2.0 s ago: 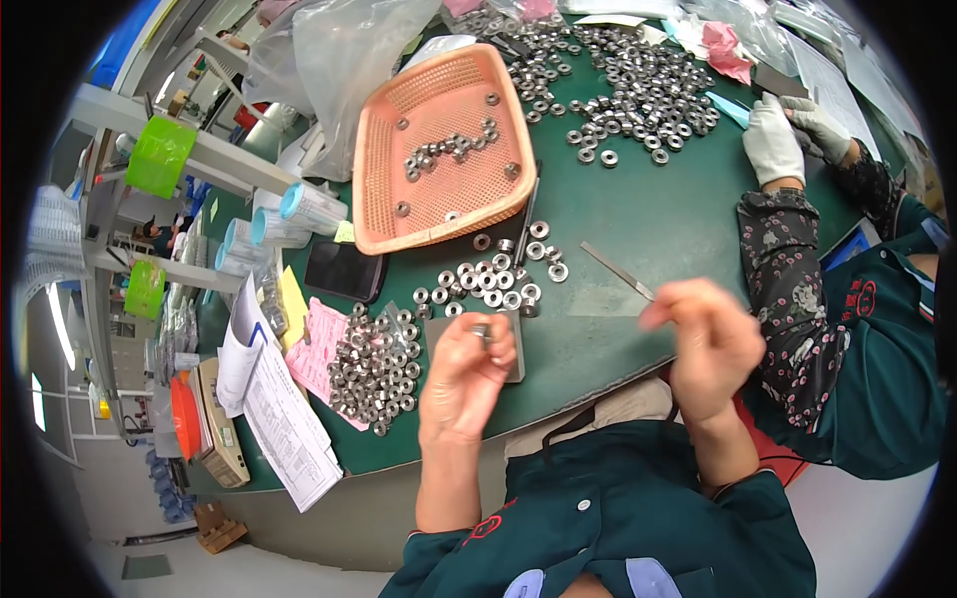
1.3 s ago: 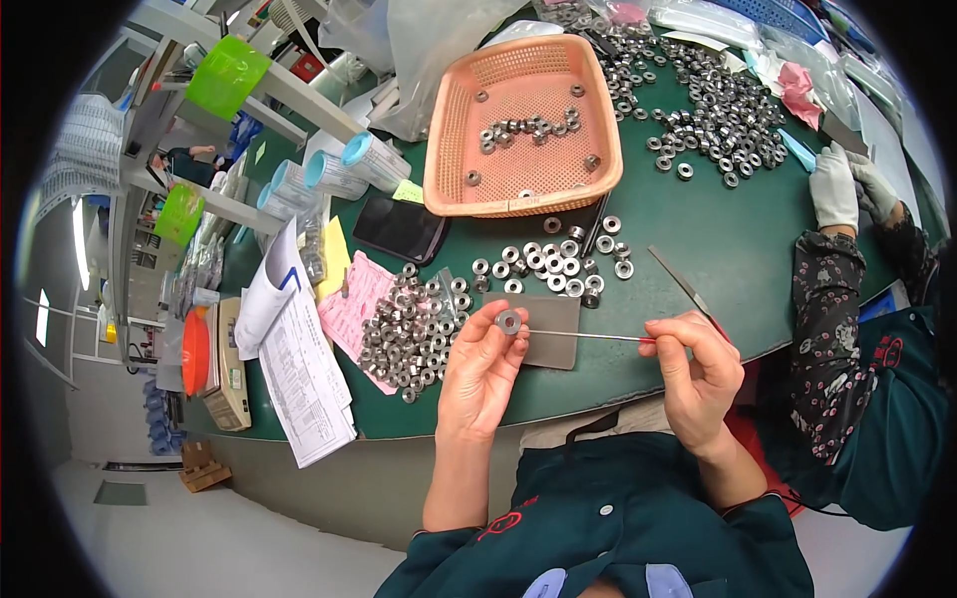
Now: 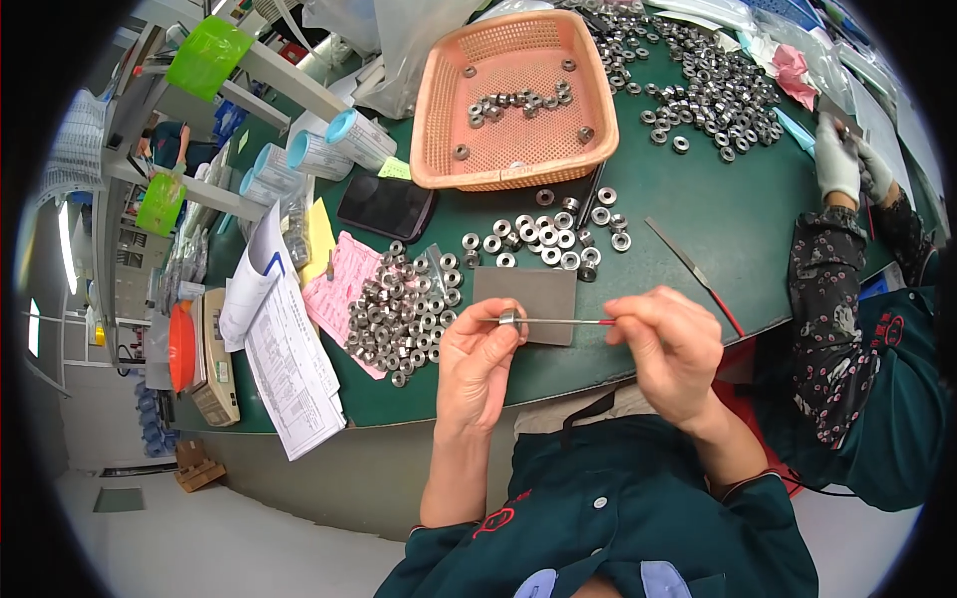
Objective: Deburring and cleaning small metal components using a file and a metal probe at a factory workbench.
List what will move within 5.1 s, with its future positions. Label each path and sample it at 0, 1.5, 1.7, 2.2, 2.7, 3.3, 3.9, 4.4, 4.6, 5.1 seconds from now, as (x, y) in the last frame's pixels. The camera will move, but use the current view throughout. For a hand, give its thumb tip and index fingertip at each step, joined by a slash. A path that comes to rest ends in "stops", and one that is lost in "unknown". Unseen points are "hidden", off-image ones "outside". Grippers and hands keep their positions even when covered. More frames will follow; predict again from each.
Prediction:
small steel ring: (510, 318) (469, 412) (481, 412) (511, 402) (504, 381) (477, 368) (503, 392) (486, 385) (481, 390) (467, 395)
thin needle file with red handle: (580, 321) (512, 392) (513, 410) (510, 443) (537, 433) (559, 383) (545, 389) (535, 394) (521, 402) (526, 414)
left hand: (504, 331)/(502, 304) (455, 424)/(456, 399) (466, 422)/(465, 397) (488, 407)/(501, 385) (475, 381)/(499, 368) (462, 378)/(464, 352) (476, 387)/(498, 382) (479, 392)/(481, 378) (481, 402)/(473, 379) (470, 413)/(458, 377)
right hand: (599, 332)/(602, 316) (547, 413)/(539, 406) (534, 423)/(531, 407) (542, 422)/(510, 406) (566, 410)/(546, 389) (589, 387)/(592, 386) (572, 393)/(575, 386) (556, 400)/(561, 396) (552, 409)/(557, 403) (558, 429)/(562, 421)

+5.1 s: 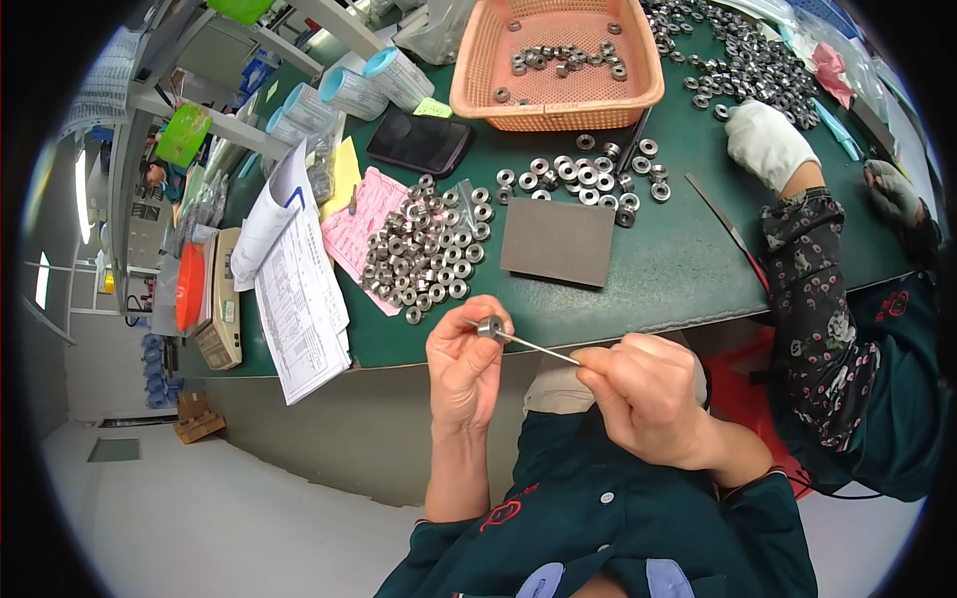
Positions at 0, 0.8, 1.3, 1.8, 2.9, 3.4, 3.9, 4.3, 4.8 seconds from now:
small steel ring: (490, 329) (513, 358) (497, 347) (499, 349) (471, 318) (475, 316) (503, 320) (699, 301) (662, 297)
thin needle file with red handle: (553, 354) (574, 361) (578, 353) (566, 368) (613, 315) (590, 322) (613, 307) (739, 354) (715, 361)
left hand: (491, 349)/(482, 310) (516, 380)/(520, 344) (498, 366)/(489, 332) (502, 372)/(488, 336) (456, 327)/(457, 299) (453, 315)/(474, 300) (480, 315)/(511, 312) (680, 315)/(685, 288) (678, 316)/(678, 297)
right hand: (585, 374)/(591, 364) (595, 371)/(605, 366) (595, 364)/(605, 357) (590, 385)/(595, 373) (655, 328)/(654, 325) (632, 331)/(631, 328) (642, 328)/(643, 324) (761, 385)/(756, 369) (737, 381)/(736, 374)

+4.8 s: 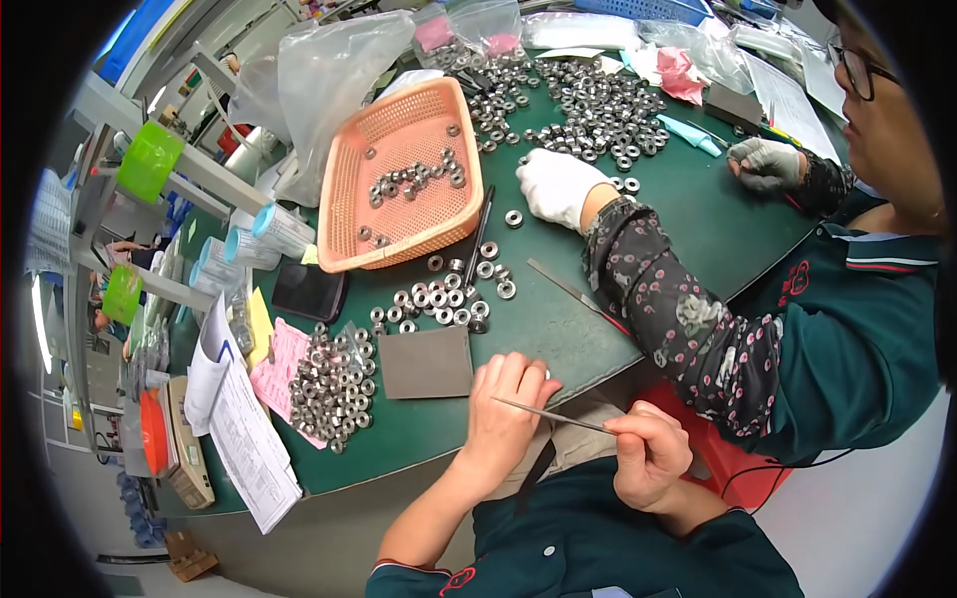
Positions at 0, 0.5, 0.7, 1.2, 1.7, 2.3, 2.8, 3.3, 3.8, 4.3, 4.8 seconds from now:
small steel ring: (520, 382) (487, 390) (498, 390) (521, 389) (501, 378) (426, 447) (420, 457) (404, 470) (420, 474) (407, 476) (409, 487)
thin needle file with red handle: (580, 423) (549, 371) (544, 370) (553, 373) (569, 383) (503, 446) (489, 455) (471, 458) (472, 462) (461, 467) (453, 469)
left hand: (552, 388)/(543, 373) (465, 386)/(486, 370) (478, 389)/(494, 370) (504, 383)/(521, 370) (487, 384)/(495, 360) (402, 448)/(420, 433) (398, 457)/(413, 445) (380, 469)/(403, 466) (393, 466)/(422, 475) (382, 469)/(412, 473) (388, 478)/(412, 480)
right hand: (608, 433)/(609, 426) (591, 389)/(564, 384) (586, 389)/(560, 381) (593, 393)/(569, 385) (602, 398)/(586, 387) (539, 443)/(530, 439) (514, 455)/(511, 449) (493, 458)/(493, 455) (490, 462)/(487, 456) (485, 465)/(483, 463) (488, 452)/(485, 448)

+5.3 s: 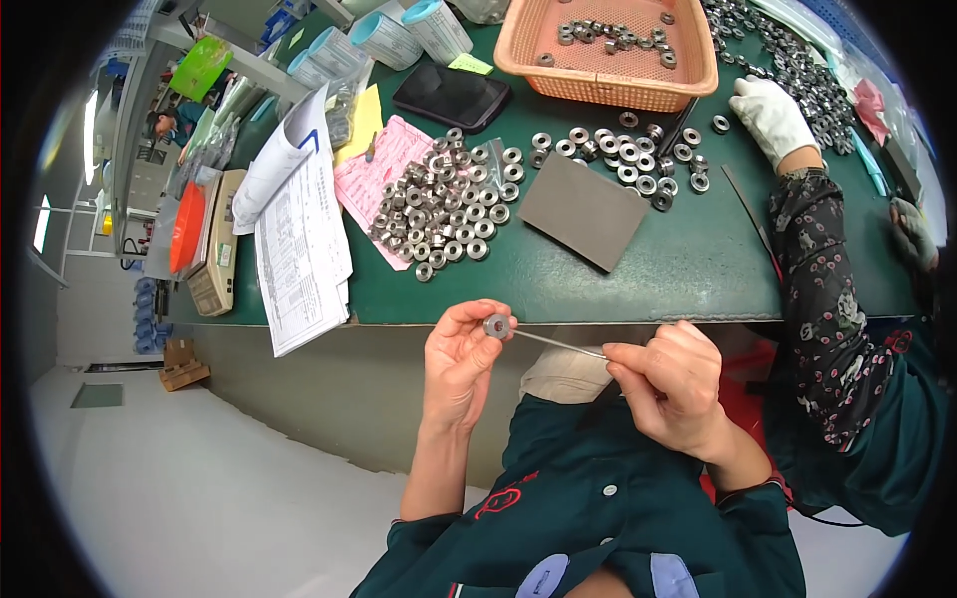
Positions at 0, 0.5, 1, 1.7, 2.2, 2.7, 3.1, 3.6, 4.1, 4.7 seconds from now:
small steel ring: (496, 326) (503, 341) (505, 328) (616, 296) (688, 262) (702, 249) (700, 247) (696, 251) (690, 245) (697, 252)
thin needle file with red handle: (583, 351) (581, 349) (585, 351) (717, 244) (694, 234) stops
flat file with red handle: (758, 229) (758, 229) (758, 229) (758, 229) (752, 237) (768, 267) (766, 276) (750, 286) (739, 271) (752, 277)
left hand: (495, 344)/(484, 308) (498, 348)/(497, 323) (505, 351)/(488, 321) (606, 304)/(614, 269) (686, 280)/(693, 245) (699, 244)/(703, 229) (690, 237)/(698, 234) (691, 245)/(693, 241) stops
right hand: (611, 363)/(613, 353) (621, 365)/(608, 348) (603, 367)/(604, 357) (720, 281)/(726, 261) (743, 269)/(755, 259) (756, 302)/(759, 294) (736, 319)/(748, 277) (719, 337)/(729, 288) (718, 331)/(722, 279) (722, 337)/(734, 284)

